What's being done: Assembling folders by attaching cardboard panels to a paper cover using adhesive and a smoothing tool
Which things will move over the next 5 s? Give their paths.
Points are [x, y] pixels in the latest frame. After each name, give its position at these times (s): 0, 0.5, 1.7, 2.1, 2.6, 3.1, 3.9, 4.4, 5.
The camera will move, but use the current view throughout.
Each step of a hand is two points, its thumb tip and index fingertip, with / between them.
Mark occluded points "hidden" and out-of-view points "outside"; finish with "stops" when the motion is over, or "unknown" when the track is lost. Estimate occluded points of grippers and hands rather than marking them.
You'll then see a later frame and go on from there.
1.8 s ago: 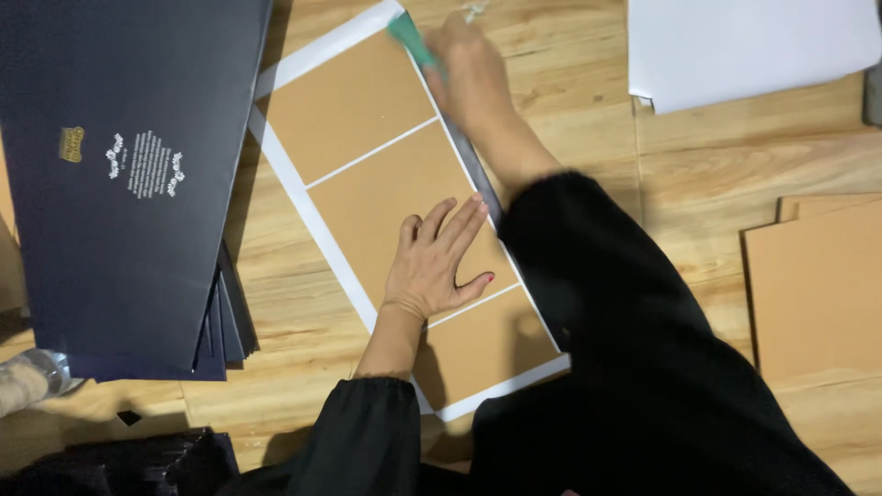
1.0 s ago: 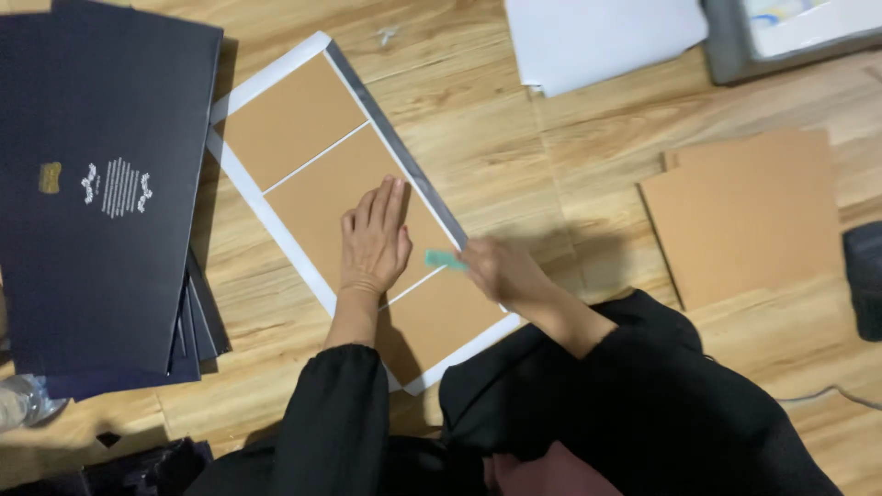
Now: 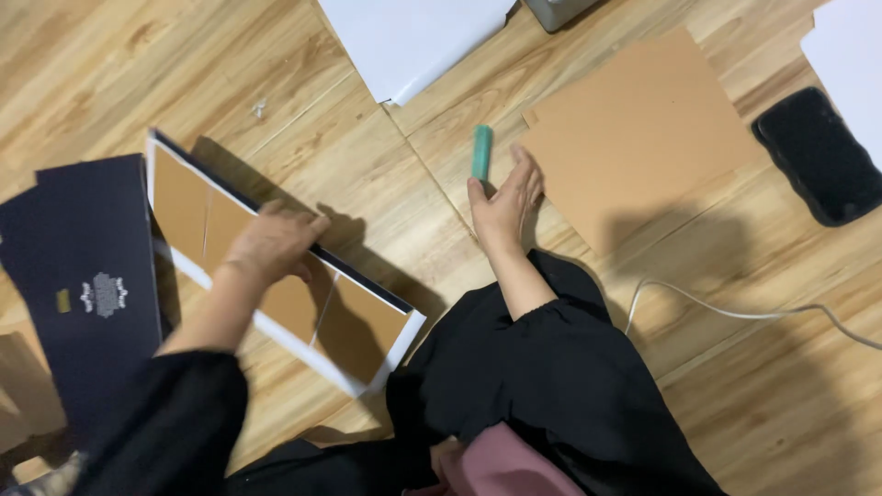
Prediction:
navy folder cover with three cardboard panels: [276, 276] [102, 185] [291, 229] [282, 234] stops
green smoothing tool: [481, 154] [454, 163] [390, 185] [421, 293] [413, 293] [289, 182] [245, 139] [280, 151] [332, 215]
left hand: [303, 281]/[318, 232] [13, 217]/[34, 222] [311, 249]/[334, 199] [312, 259]/[329, 202] [312, 262]/[324, 204] [345, 247]/[317, 207] [341, 244]/[316, 204] [340, 246]/[316, 203] [349, 247]/[286, 206]
right hand: [471, 182]/[512, 147] [420, 228]/[388, 219] [399, 187]/[398, 167] [427, 284]/[425, 283] [418, 279]/[410, 273] [306, 188]/[290, 180] [259, 146]/[249, 140] [286, 173]/[280, 157] [322, 210]/[325, 205]

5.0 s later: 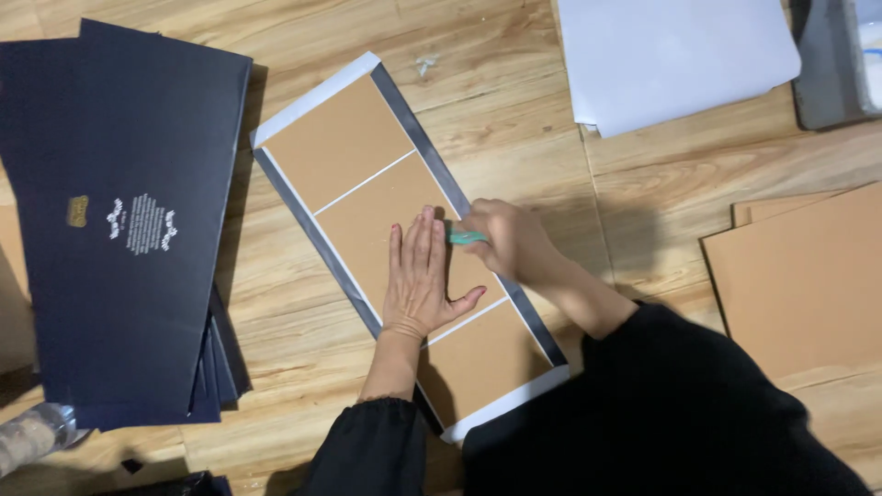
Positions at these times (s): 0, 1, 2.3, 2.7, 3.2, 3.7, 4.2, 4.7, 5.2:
navy folder cover with three cardboard panels: [409, 248] [409, 252] [421, 251] [436, 261] [453, 236] [402, 344] [389, 352] stops
green smoothing tool: [469, 237] [385, 124] [571, 337] [652, 332] [652, 332] [652, 332] [652, 332] [643, 320] [515, 203]
left hand: [486, 288]/[441, 220] [487, 290]/[447, 220] [378, 330]/[349, 325] [389, 313]/[378, 313] [372, 293]/[357, 248] [309, 326]/[302, 288] [516, 297]/[575, 270] [512, 327]/[543, 279] [528, 351]/[545, 281]
right hand: [465, 230]/[469, 224] [395, 128]/[395, 114] [578, 361]/[577, 335] [552, 340]/[575, 318] [596, 329]/[596, 292] [560, 334]/[571, 296] [555, 340]/[563, 288] [638, 331]/[656, 309] [524, 221]/[528, 210]

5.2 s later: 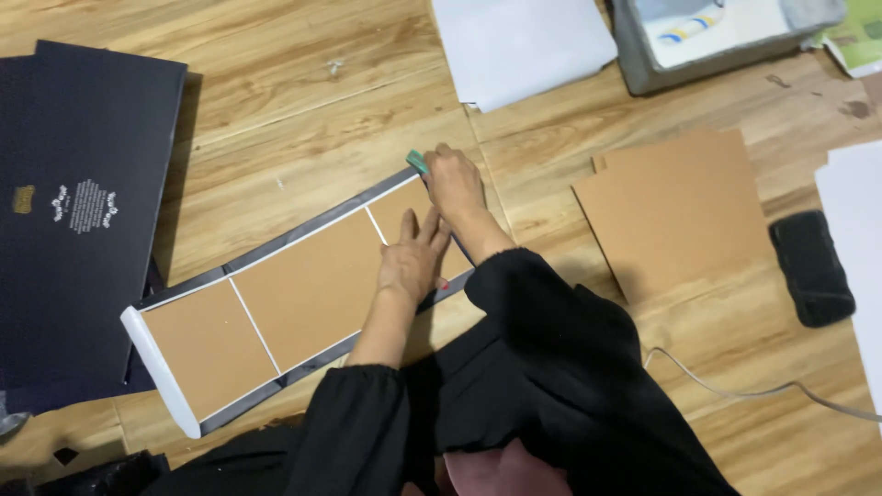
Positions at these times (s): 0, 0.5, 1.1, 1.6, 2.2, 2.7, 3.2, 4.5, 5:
navy folder cover with three cardboard panels: [310, 293] [305, 292] [308, 290] [305, 288] [326, 292] [337, 297] [260, 226] [303, 306] [304, 301]
green smoothing tool: [419, 164] [458, 250] [458, 210] [455, 255] [543, 227] hidden hidden [546, 249] [546, 249]
left hand: [442, 286]/[448, 223] [440, 283]/[418, 201] [442, 284]/[412, 200] [421, 262]/[421, 181] [450, 250]/[467, 233] [286, 193]/[294, 189] outside [432, 292]/[431, 185] [419, 263]/[419, 171]
right hand: [429, 178]/[430, 168] [468, 257]/[467, 249] [463, 226]/[465, 208] [469, 254]/[464, 250] [524, 230]/[540, 220] [537, 224]/[537, 219] [570, 229]/[510, 210] [446, 269]/[438, 215] [447, 240]/[455, 192]

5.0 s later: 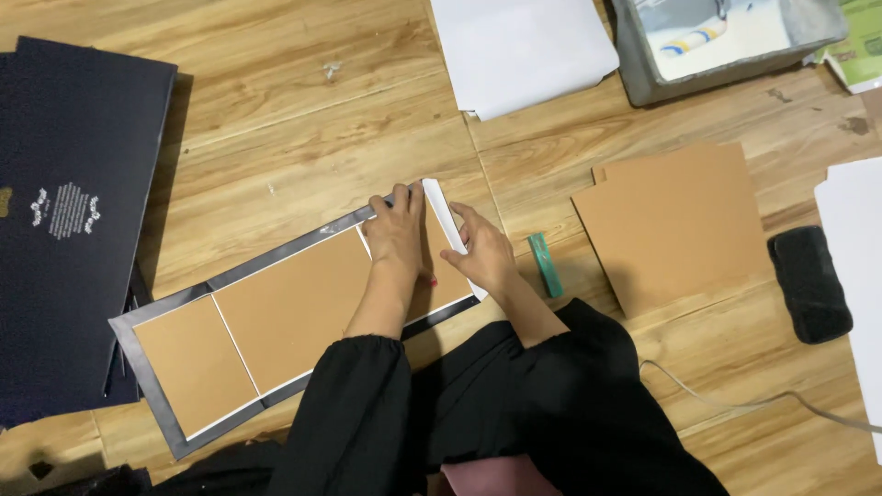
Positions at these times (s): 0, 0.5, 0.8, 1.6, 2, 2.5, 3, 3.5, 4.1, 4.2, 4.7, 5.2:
green smoothing tool: [546, 265] [546, 265] [546, 265] [546, 265] [546, 265] [546, 265] [546, 265] [479, 233] [459, 264] [465, 285] [489, 312] [427, 201]
left hand: [416, 276]/[418, 181] [427, 282]/[414, 181] [429, 280]/[418, 181] [443, 315]/[443, 210] [440, 303]/[438, 206] [440, 290]/[415, 192] [442, 293]/[441, 223] [441, 292]/[431, 229] [440, 289]/[424, 225] [440, 289]/[424, 225] [440, 291]/[429, 229] [441, 290]/[418, 226]
right hand: [445, 253]/[455, 203] [430, 253]/[425, 201] [449, 274]/[438, 221] [472, 302]/[467, 269] [474, 296]/[458, 269] [474, 311]/[454, 273] [477, 327]/[461, 298] [480, 244]/[482, 228] [470, 274]/[467, 261] [477, 294]/[473, 279] [494, 315]/[493, 300] [437, 219]/[429, 201]

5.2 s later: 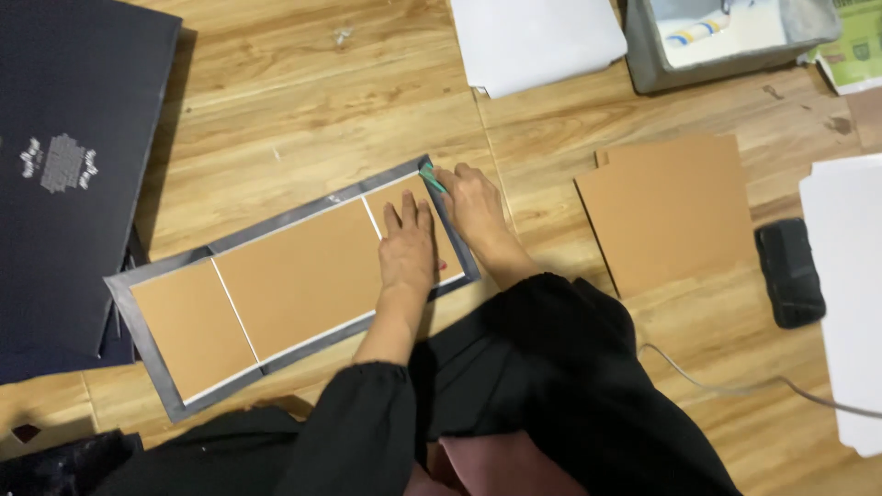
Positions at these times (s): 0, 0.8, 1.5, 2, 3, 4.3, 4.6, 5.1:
navy folder cover with three cardboard panels: [296, 282] [304, 287] [312, 287] [310, 294] [295, 293] [305, 292] [302, 295] [310, 285]
green smoothing tool: [434, 180] [463, 274] hidden hidden [471, 238] [422, 161] [445, 234] [541, 246]
left hand: [443, 270]/[423, 206] [426, 304]/[407, 249] [433, 350]/[414, 309] [435, 349]/[408, 308] [432, 295]/[414, 253] [426, 296]/[410, 248] [425, 294]/[410, 249] [252, 302]/[190, 298]
right hand: [442, 199]/[436, 181] [477, 287]/[466, 266] [461, 309]/[438, 289] [458, 301]/[442, 283] [469, 256]/[475, 234] [429, 176]/[426, 155] [458, 243]/[448, 222] [532, 260]/[550, 237]

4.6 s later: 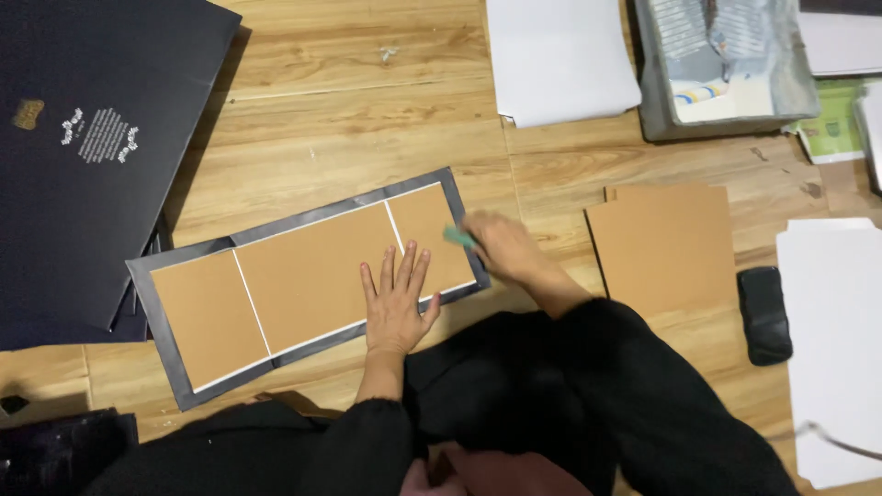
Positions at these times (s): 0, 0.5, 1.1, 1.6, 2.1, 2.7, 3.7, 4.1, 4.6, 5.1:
navy folder cover with three cardboard panels: [317, 281] [324, 273] [351, 259] [386, 315] [367, 295] [374, 266] [362, 260] stops
green smoothing tool: [462, 238] [548, 259] [545, 280] [545, 280] [545, 280] [545, 280] [533, 262] hidden hidden hidden
left hand: [438, 293]/[429, 247] [267, 283]/[205, 272] [224, 298]/[206, 288] [175, 383]/[171, 381] [150, 362]/[146, 351] [202, 365]/[206, 297] [382, 335]/[365, 287] [374, 351]/[360, 298] stops
right hand: [473, 248]/[465, 227] [539, 272]/[558, 252] [484, 261]/[496, 249] [602, 267]/[570, 256] [579, 270]/[570, 219] [543, 248]/[539, 233] [523, 279]/[522, 272] [525, 292]/[525, 272] [528, 290]/[530, 277] [521, 282]/[524, 275]

